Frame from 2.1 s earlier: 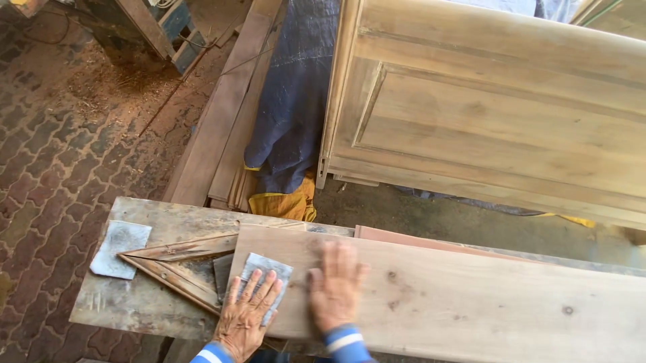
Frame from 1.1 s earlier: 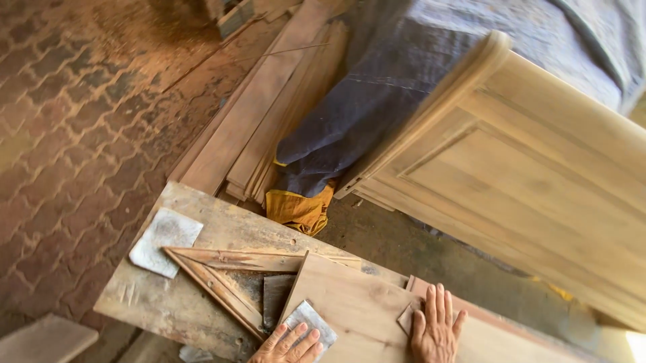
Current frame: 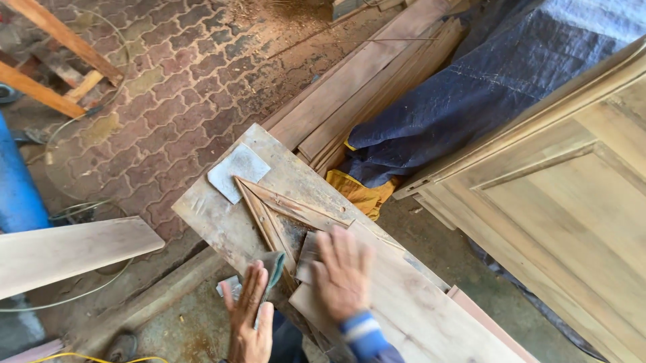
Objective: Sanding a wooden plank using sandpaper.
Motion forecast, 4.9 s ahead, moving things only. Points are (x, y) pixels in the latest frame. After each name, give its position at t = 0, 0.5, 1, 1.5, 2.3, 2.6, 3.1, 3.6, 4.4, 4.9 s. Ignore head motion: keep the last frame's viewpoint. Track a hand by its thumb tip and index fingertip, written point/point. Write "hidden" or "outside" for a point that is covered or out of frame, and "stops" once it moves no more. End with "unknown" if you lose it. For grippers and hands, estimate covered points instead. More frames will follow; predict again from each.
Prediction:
blue-grey sanding pad: (268, 274) (256, 239) (418, 356) (376, 310) outside outside outside outside outside outside
worn brown sandpaper piece: (315, 258) (429, 360) outside outside outside outside outside outside outside outside
left hand: (265, 300)/(258, 269) (256, 236)/(263, 219) outside (356, 325)/(385, 337) outside outside outside outside outside outside
right hand: (318, 266)/(326, 234) (330, 292)/(350, 273) outside outside outside outside outside outside outside unknown

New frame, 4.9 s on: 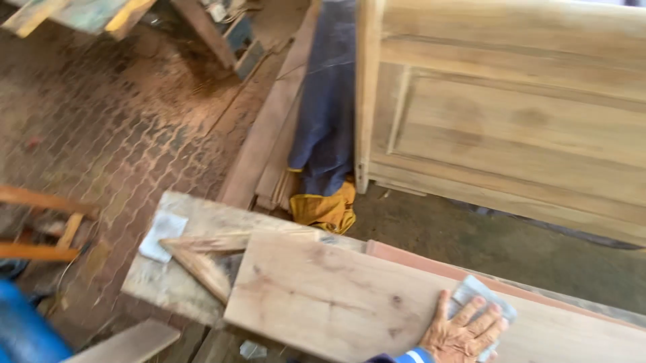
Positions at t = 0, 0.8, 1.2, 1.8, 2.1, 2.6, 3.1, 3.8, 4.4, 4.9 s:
blue-grey sanding pad: (479, 311) (265, 226) (334, 270) (347, 296) (242, 293) (275, 309) (418, 357) outside outside outside
worn brown sandpaper piece: outside (478, 333) (480, 334) (483, 336) (467, 335) (461, 332) (471, 342) outside outside outside
left hand: (491, 357)/(501, 323) (294, 246)/(287, 218) (338, 296)/(338, 265) (341, 330)/(351, 300) (241, 322)/(257, 300) (261, 338)/(285, 330) outside outside outside outside

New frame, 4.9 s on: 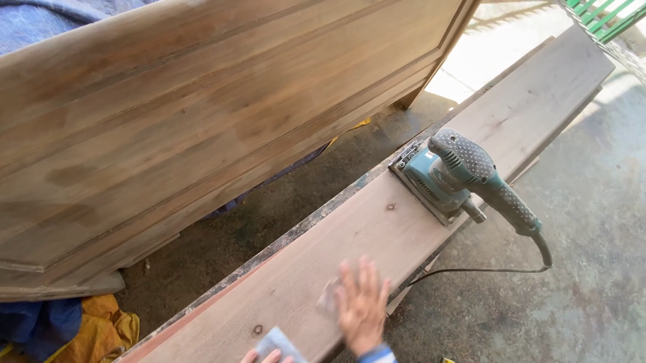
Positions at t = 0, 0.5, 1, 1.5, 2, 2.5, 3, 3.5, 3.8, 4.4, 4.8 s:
blue-grey sanding pad: (277, 351) (375, 282) (379, 266) (355, 274) (345, 298) (321, 311) (308, 335) (326, 293) (194, 350) stops
worn brown sandpaper piece: (335, 295) (391, 229) (393, 228) (393, 227) (393, 226) (393, 227) (395, 242) (396, 234) (293, 298) (281, 300) (268, 298)
left hand: outside/(335, 341) (385, 312)/(390, 283) (393, 302)/(396, 271) (378, 299)/(379, 269) (364, 331)/(366, 298) (347, 336)/(352, 304) outside/(336, 333) (341, 326)/(343, 292) outside/(213, 340) stops
right hand: (338, 288)/(349, 262) (390, 223)/(391, 204) (395, 223)/(396, 203) (395, 222)/(400, 200) (395, 221)/(399, 201) (397, 223)/(403, 202) (398, 237)/(408, 220) (387, 246)/(388, 236) (299, 305)/(306, 284) (286, 315)/(289, 286) (282, 305)/(282, 277)

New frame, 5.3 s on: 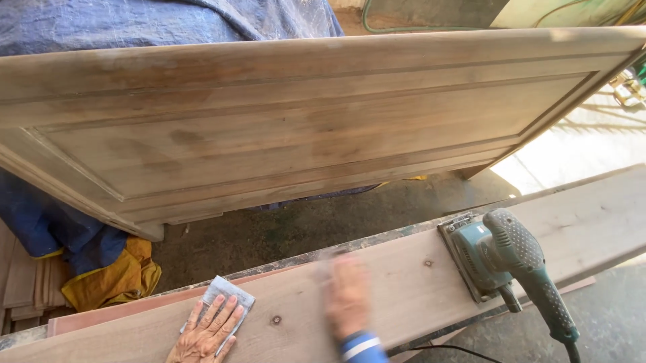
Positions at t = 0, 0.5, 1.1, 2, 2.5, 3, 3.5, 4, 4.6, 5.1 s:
blue-grey sanding pad: (221, 308) (217, 311) (116, 339) (114, 337) (116, 335) (117, 335) (117, 334) (357, 294) (376, 283) (365, 321)
worn brown sandpaper piece: (333, 266) (382, 253) (343, 268) (227, 312) (196, 355) outside (287, 333) (434, 294) (430, 289) (430, 289)
left hand: (233, 339)/(237, 308) (230, 341)/(237, 309) outside/(135, 333) outside/(133, 330) outside/(134, 330) outside/(137, 329) (134, 362)/(135, 329) (354, 329)/(366, 303) (378, 319)/(389, 294) (368, 355)/(386, 330)
right hand: (332, 283)/(341, 261) (366, 268)/(378, 250) (334, 280)/(344, 262) (234, 327)/(241, 302) outside/(216, 339) outside/(244, 346) (298, 344)/(306, 322) (425, 304)/(438, 289) stops

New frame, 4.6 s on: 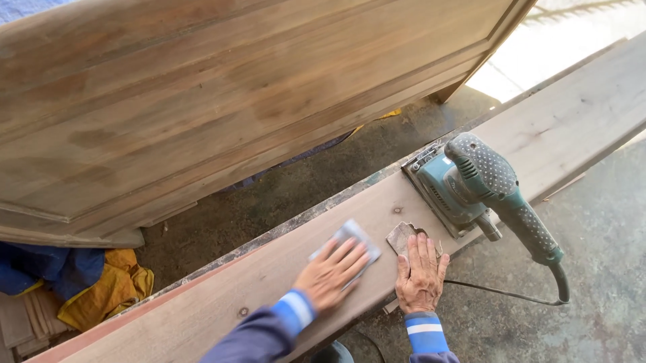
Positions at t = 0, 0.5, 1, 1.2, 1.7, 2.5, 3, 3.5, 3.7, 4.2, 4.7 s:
blue-grey sanding pad: (347, 250) (343, 291) (248, 306) (245, 308) (247, 307) (378, 260) (345, 271) (313, 304) stops
worn brown sandpaper piece: (406, 241) (406, 241) (294, 329) (361, 282) (391, 273) (428, 244) (430, 239) (360, 286) (393, 262) (415, 244) (394, 257)
left hand: (354, 287)/(362, 258) (352, 323)/(366, 294) (260, 347)/(268, 312) (259, 349)/(266, 315) (259, 349)/(267, 314) (382, 297)/(393, 269) (358, 304)/(365, 272) (321, 338)/(330, 310) (318, 334)/(329, 311) stops
right hand: (401, 258)/(412, 238) (402, 257)/(413, 236) (311, 334)/(315, 318) (363, 297)/(357, 284) (392, 284)/(394, 272) (430, 254)/(434, 238) (429, 253)/(435, 236) (373, 295)/(376, 277) (387, 278)/(397, 263) (399, 264)/(407, 250) (388, 274)/(398, 255)

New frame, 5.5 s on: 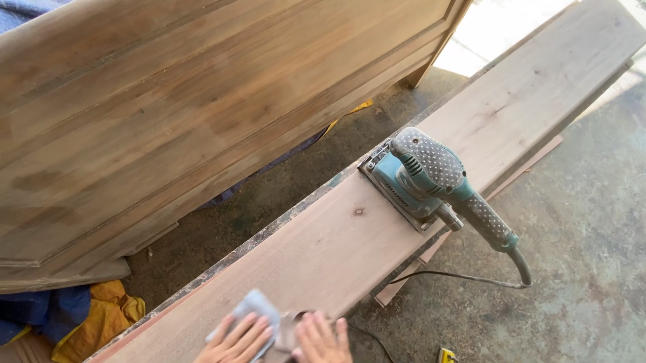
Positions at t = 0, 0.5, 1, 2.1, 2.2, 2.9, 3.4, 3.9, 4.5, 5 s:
blue-grey sanding pad: (247, 323) (206, 341) (209, 343) outside outside outside outside outside outside outside
worn brown sandpaper piece: (295, 331) (278, 330) (273, 290) (213, 311) (189, 347) (202, 310) (198, 349) (248, 332) outside (273, 298)
left hand: (264, 351)/(269, 325) outside/(224, 346) outside/(223, 348) outside outside outside outside outside outside outside
right hand: (306, 341)/(318, 312) (292, 335)/(298, 331) (271, 304)/(275, 287) (222, 318)/(224, 296) (198, 347)/(200, 326) (211, 323)/(211, 300) (211, 350)/(214, 324) (243, 348)/(250, 336) outside (264, 309)/(273, 313)

